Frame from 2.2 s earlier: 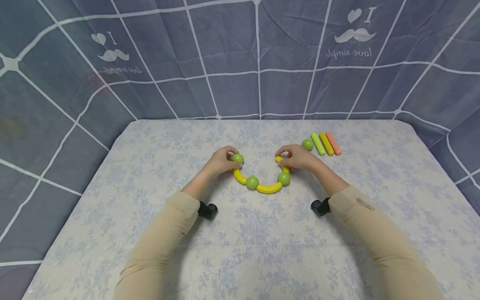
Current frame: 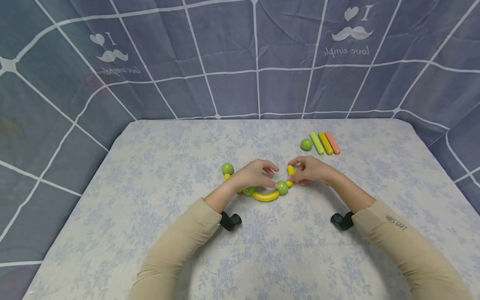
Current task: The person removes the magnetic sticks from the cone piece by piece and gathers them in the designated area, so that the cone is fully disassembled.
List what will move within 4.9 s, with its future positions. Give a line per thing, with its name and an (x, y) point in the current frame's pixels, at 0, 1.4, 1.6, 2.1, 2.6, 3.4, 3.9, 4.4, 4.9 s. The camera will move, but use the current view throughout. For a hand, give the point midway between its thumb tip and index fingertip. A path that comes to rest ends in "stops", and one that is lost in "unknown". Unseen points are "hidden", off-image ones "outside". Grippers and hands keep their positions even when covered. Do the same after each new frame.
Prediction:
yellow curved magnetic stick: (291, 175) (290, 173) (290, 173) (290, 172) (290, 164) (279, 147) stops
left hand: (276, 179) (282, 189) stops
right hand: (286, 172) (286, 167) (285, 167) (286, 167) (286, 157) (275, 140) (274, 141) (274, 141) (277, 144)

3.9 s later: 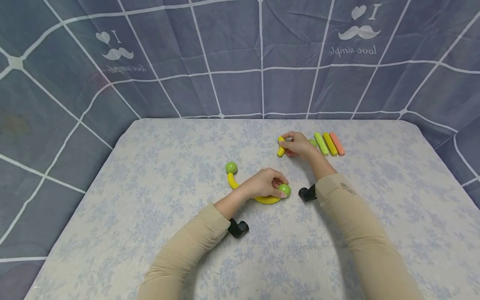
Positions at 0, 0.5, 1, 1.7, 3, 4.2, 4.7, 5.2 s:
green magnetic ball: (284, 191) (285, 190) (285, 189) (284, 190) (285, 189) (303, 165) (313, 156) (313, 155)
left hand: (285, 191) (285, 191) (284, 187) (269, 197) stops
right hand: (278, 141) (278, 141) (281, 144) (282, 172) (278, 191) (299, 163) (309, 155) (310, 154)

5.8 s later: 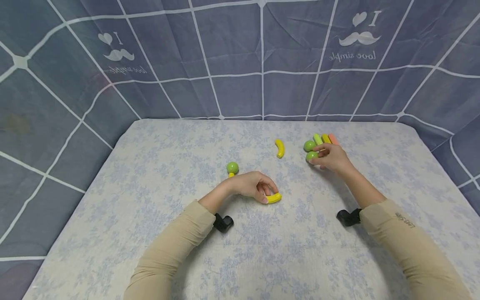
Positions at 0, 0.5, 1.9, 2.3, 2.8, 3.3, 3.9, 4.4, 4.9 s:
yellow curved magnetic stick: (270, 199) (270, 200) (265, 196) (265, 196) (267, 196) (276, 198) (283, 177) (287, 153) (286, 142)
left hand: (270, 199) (268, 194) (253, 191) stops
right hand: (310, 156) (314, 152) (262, 195) (262, 197) (262, 197) (265, 194) (275, 168) (280, 144) (281, 134)

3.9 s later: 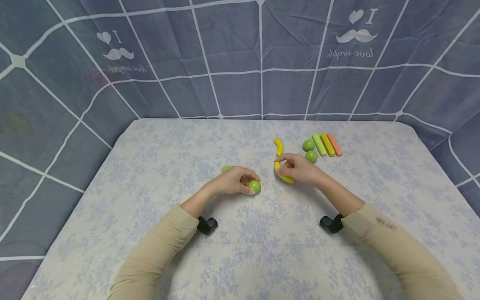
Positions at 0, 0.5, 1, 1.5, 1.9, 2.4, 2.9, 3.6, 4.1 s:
yellow curved magnetic stick: (283, 175) (286, 152) (285, 141) stops
left hand: (255, 188) (255, 188) (254, 188) (255, 188) (255, 188) (254, 188) (254, 188) (252, 183) (238, 171)
right hand: (274, 167) (279, 143) (280, 133) (281, 135) (281, 137) (280, 138) (283, 138) (275, 149) (263, 163)

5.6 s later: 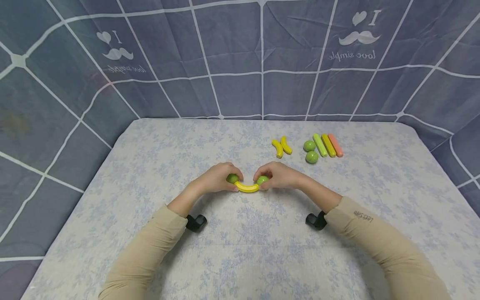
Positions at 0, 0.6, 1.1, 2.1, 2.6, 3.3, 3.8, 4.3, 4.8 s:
green magnetic ball: (263, 181) (266, 181) (267, 181) (270, 180) (289, 174) (310, 169) (314, 170) stops
right hand: (254, 186) (258, 186) (259, 186) (262, 186) (281, 176) (302, 170) (305, 171) stops

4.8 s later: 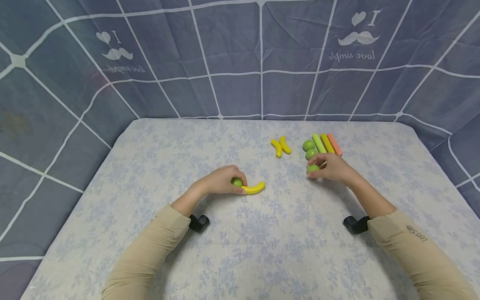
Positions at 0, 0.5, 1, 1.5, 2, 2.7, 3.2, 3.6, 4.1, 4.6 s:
yellow curved magnetic stick: (254, 189) (255, 188) (255, 187) (255, 188) (255, 189) (255, 189) (257, 182) (258, 175) (261, 166) (261, 166)
green magnetic ball: (237, 182) (238, 184) (237, 191) (238, 190) (239, 196) (253, 209) (258, 203) (263, 195) (273, 181) (280, 175)
left hand: (243, 192) (243, 193) (246, 184) (256, 177) (257, 183) (249, 184) (249, 178) (249, 172) (252, 164) (255, 170)
right hand: (306, 171) (308, 169) (308, 161) (280, 175) (262, 187) (256, 188) (255, 188) (258, 182) (264, 169) (267, 164)

